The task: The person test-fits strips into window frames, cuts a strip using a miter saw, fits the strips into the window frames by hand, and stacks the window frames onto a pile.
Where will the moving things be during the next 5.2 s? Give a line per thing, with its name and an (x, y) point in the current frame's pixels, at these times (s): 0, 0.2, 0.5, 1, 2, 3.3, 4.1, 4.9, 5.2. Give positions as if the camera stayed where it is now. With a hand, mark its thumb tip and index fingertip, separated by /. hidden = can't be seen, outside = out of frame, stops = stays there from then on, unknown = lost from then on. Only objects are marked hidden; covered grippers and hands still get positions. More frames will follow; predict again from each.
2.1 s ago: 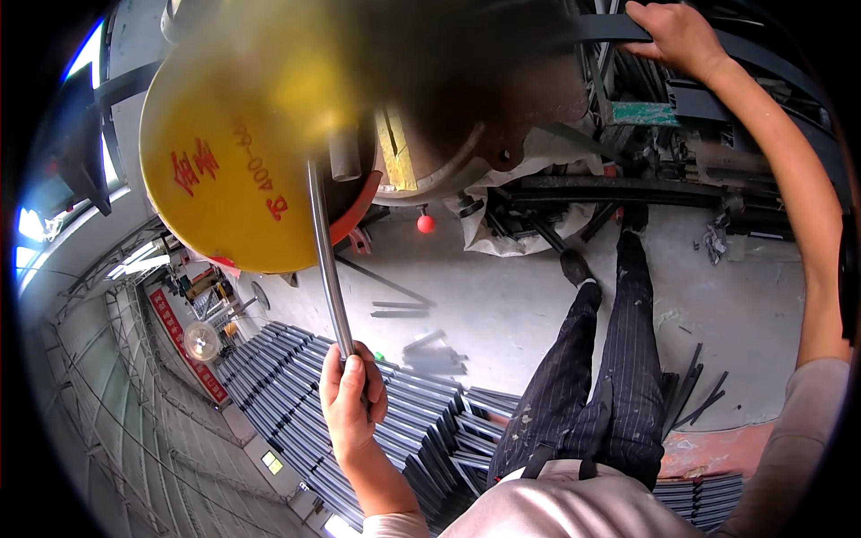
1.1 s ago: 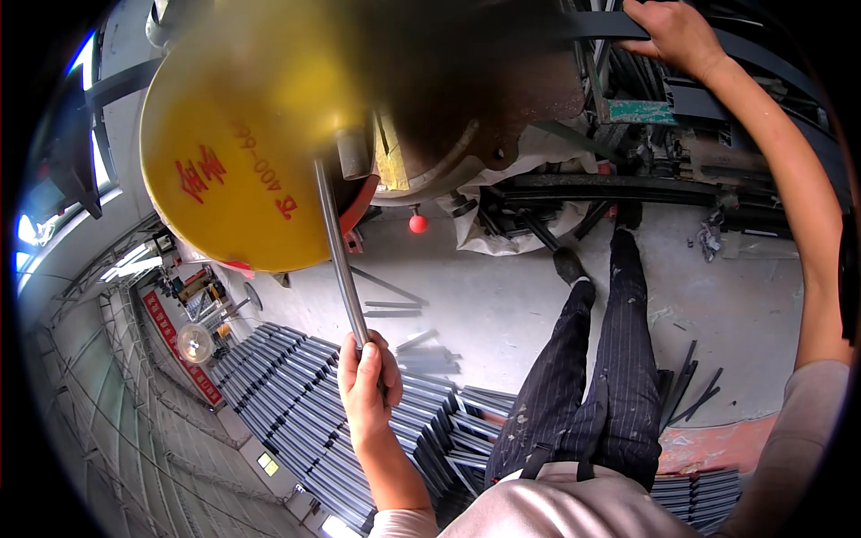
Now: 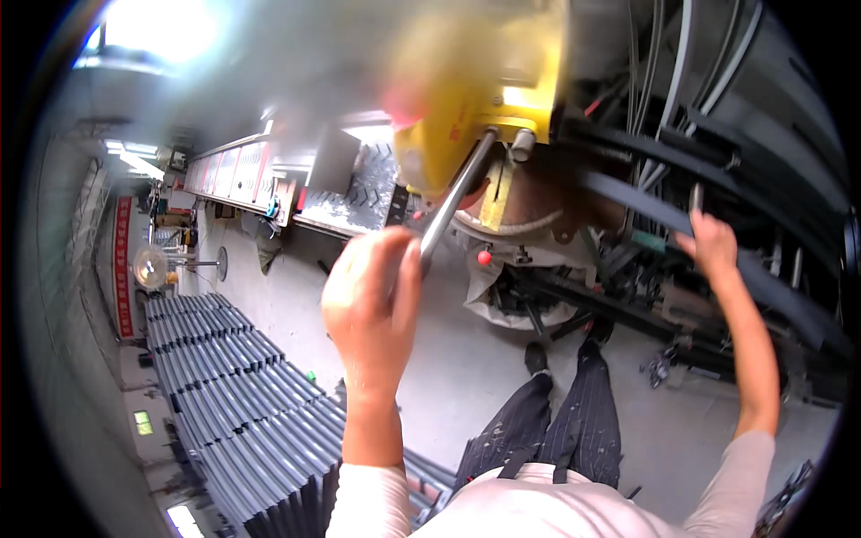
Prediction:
yellow miter saw head with lever handle: (464, 101) (436, 57) (431, 45) (428, 83) hidden hidden hidden hidden hidden
dark gray strip: (706, 239) (657, 279) (600, 339) (533, 391) (372, 533) outside (364, 529) stops
left hand: (412, 251)/(404, 243) (320, 26)/(308, 40) outside (487, 469)/(493, 462) outside outside outside/(362, 537) stops
right hand: (677, 237)/(693, 219) (674, 324)/(698, 313) (614, 388)/(633, 385) (583, 401)/(586, 388) (382, 530)/(374, 526) outside (361, 508)/(362, 509) stops

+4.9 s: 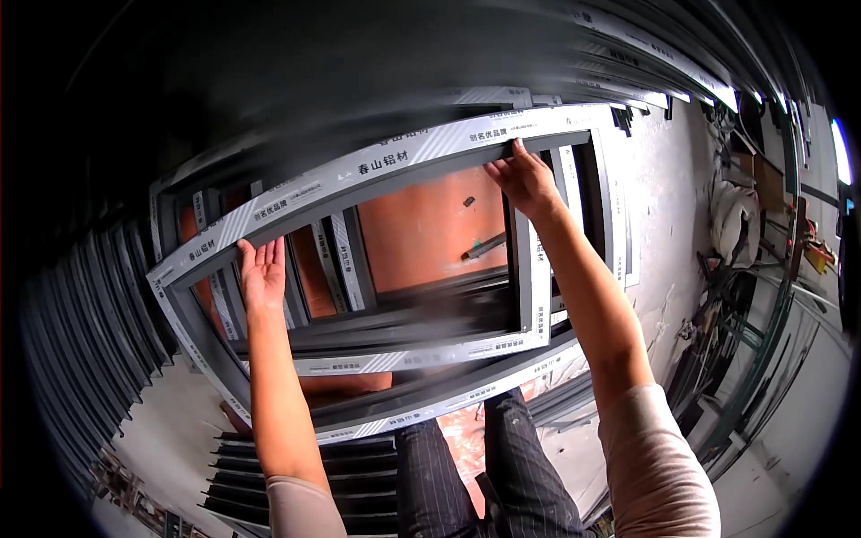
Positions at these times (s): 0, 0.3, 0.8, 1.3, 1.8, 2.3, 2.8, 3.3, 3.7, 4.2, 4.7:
gray window frame with white printed film: (397, 282) (397, 282) (397, 282) (397, 282) (397, 282) (355, 306) (353, 308) (365, 309) (364, 313) (373, 314) (375, 384)
left hand: (237, 243)/(253, 234) (239, 238)/(254, 229) (249, 238)/(258, 230) (245, 234)/(255, 227) (230, 256)/(258, 242) (434, 406)/(448, 407) (433, 402)/(440, 389) (445, 401)/(448, 394) (442, 406)/(448, 400) (428, 401)/(447, 378) (465, 406)/(476, 375)
right hand: (512, 143)/(499, 150) (519, 140)/(503, 146) (557, 132)/(535, 131) (555, 126)/(537, 131) (528, 172)/(529, 174) (477, 156)/(441, 103) (499, 152)/(473, 110) (529, 192)/(520, 148) (523, 198)/(514, 157) (534, 199)/(517, 156) (727, 402)/(792, 398)

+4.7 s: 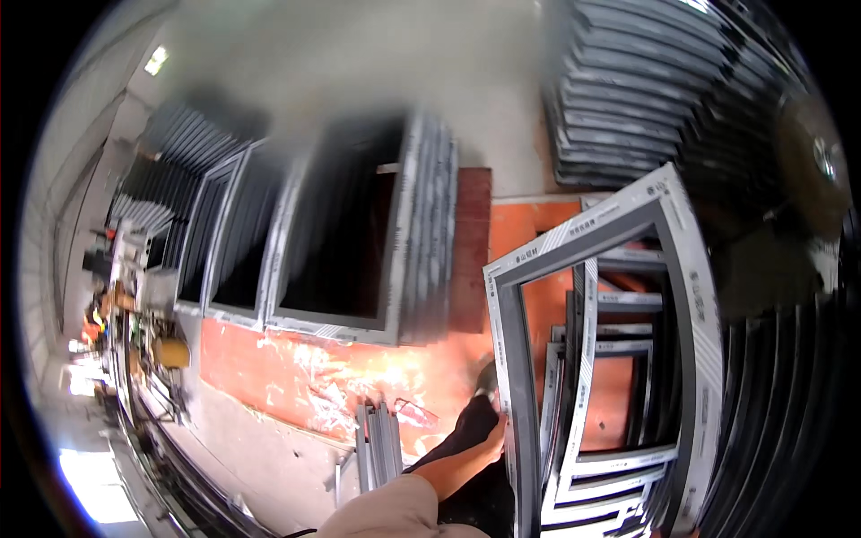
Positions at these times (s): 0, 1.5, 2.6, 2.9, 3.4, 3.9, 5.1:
gray window frame with white printed film: (599, 370) (113, 316) (118, 311) (130, 296) (160, 269) (173, 254) (178, 222)
left hand: (505, 414)/(516, 423) (115, 409)/(128, 415) (125, 355)/(129, 361) (134, 325)/(135, 331) (164, 280)/(162, 286) (183, 256)/(182, 255) (193, 235)/(189, 236)
right hand: (673, 520)/(696, 527) (213, 268)/(220, 232) (162, 286)/(161, 268) (172, 282)/(173, 266) (195, 271)/(203, 261) (201, 276)/(209, 272) (214, 258)/(220, 256)

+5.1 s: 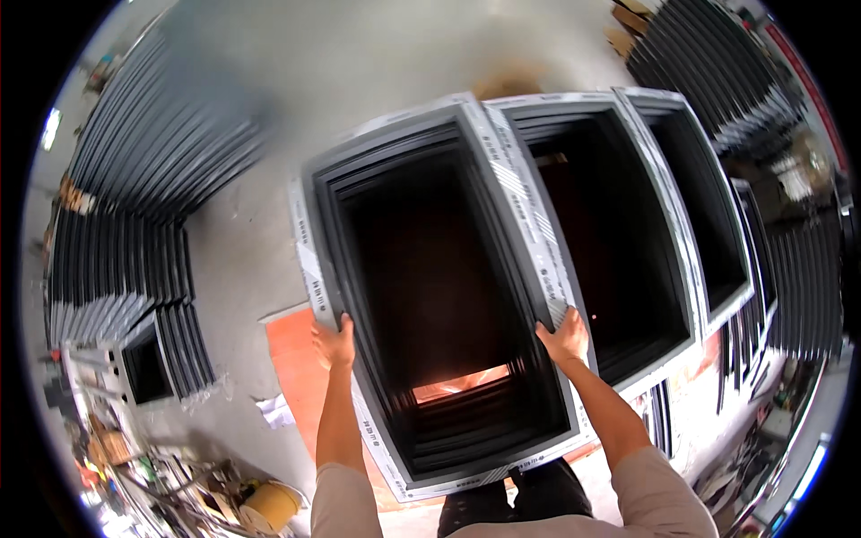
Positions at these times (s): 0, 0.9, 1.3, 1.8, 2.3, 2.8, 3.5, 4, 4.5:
gray window frame with white printed film: (437, 296) (624, 407) (624, 407) (624, 407) hidden hidden hidden hidden hidden
gray window frame with white printed film: hidden (751, 247) (751, 247) (751, 247) (751, 247) (751, 247) (751, 247) (748, 264) (748, 275)
left hand: (345, 317)/(316, 325) (579, 447)/(577, 441) (645, 390)/(640, 384) (687, 326)/(680, 323) (723, 307)/(718, 305) (757, 298)/(753, 295) (743, 261)/(748, 256) (742, 261)/(744, 263) (749, 273)/(750, 273)
right hand: (540, 325)/(567, 313) (616, 443)/(618, 432) (703, 479)/(704, 481) (698, 410)/(693, 412) (701, 411)/(699, 413) (757, 351)/(754, 351) (752, 309)/(756, 304) (754, 315)/(755, 312) (758, 327)/(758, 324)

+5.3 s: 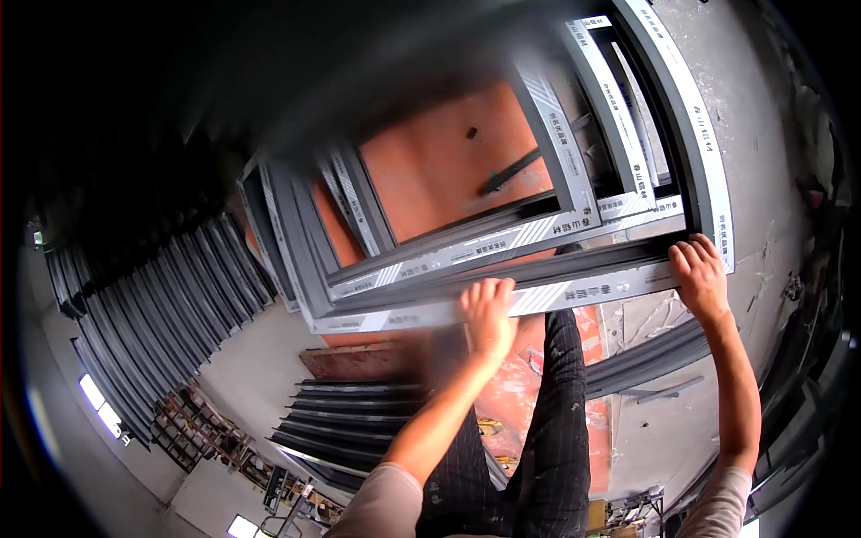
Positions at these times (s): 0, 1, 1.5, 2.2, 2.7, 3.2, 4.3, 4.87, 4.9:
gray window frame with white printed film: (491, 155) (480, 166) (491, 171) (478, 176) stops
dark gray strip: hidden hidden hidden hidden hidden (589, 312) (503, 292) (507, 263) (514, 260)
left hand: (510, 302)/(513, 284) (513, 287)/(512, 260) (501, 299)/(504, 276) (509, 369)/(509, 348) (506, 377)/(500, 378) (499, 392)/(496, 382) (439, 310)/(445, 314) (443, 292)/(429, 285) (446, 290)/(433, 282)
right hand: (681, 265)/(677, 248) (658, 221)/(655, 206) (673, 231)/(669, 214) (607, 279)/(606, 270) (600, 278)/(601, 272) (582, 320)/(584, 313) (590, 313)/(585, 281) (565, 259)/(574, 240) (570, 258)/(578, 239)

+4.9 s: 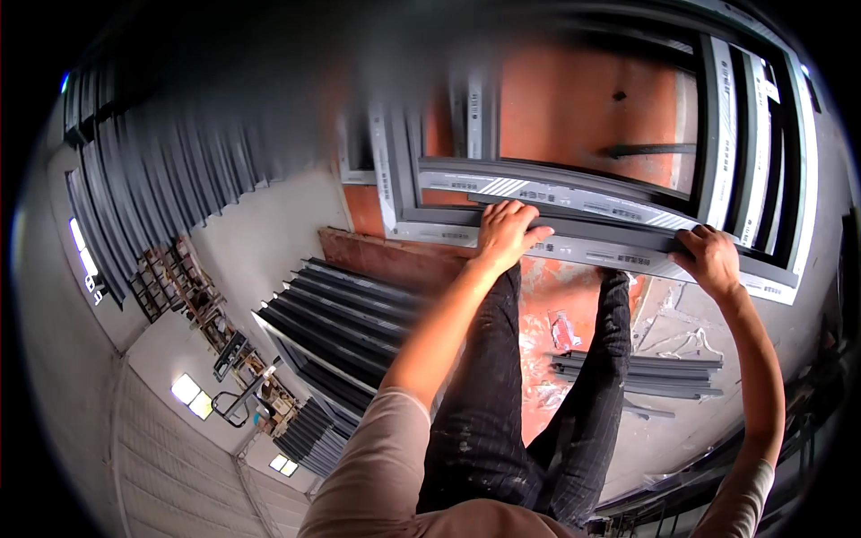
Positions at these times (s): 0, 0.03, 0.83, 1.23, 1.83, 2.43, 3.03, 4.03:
dark gray strip: (612, 231) (619, 232) (631, 235) (625, 234) (677, 231) stops
dark gray strip: hidden hidden hidden hidden (769, 257) (769, 257) (769, 257) (719, 277)
left hand: (548, 232)/(533, 218) (553, 232)/(538, 217) (522, 230)/(514, 215) (496, 245)/(501, 208) (492, 242)/(493, 200) (562, 339)/(561, 315) (605, 319)/(606, 301) (581, 340)/(581, 325)
right hand: (675, 258)/(687, 246) (678, 259)/(689, 247) (670, 243)/(675, 244) (672, 247)/(676, 246) (667, 337)/(677, 324) (673, 279)/(674, 279) (685, 230)/(685, 232) (678, 250)/(677, 251)

